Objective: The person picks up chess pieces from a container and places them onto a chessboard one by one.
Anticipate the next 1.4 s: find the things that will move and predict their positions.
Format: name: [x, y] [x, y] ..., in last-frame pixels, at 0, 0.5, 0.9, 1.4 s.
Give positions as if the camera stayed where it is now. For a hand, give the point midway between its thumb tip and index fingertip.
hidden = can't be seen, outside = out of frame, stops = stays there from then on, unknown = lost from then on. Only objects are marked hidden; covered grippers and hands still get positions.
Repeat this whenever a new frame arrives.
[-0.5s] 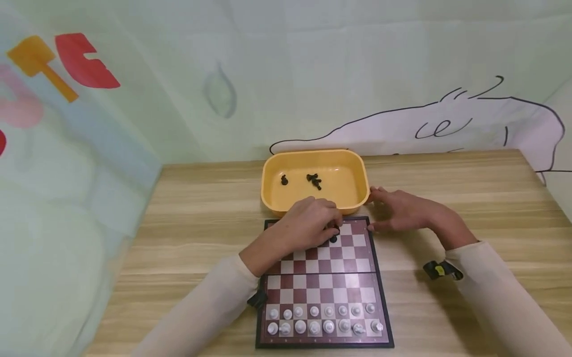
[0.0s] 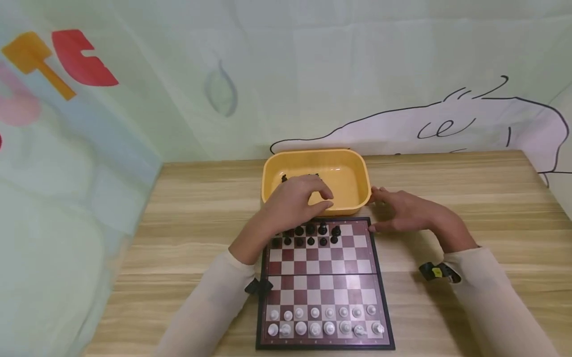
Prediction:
left hand: [320, 201] [303, 173] [303, 167] [301, 181]

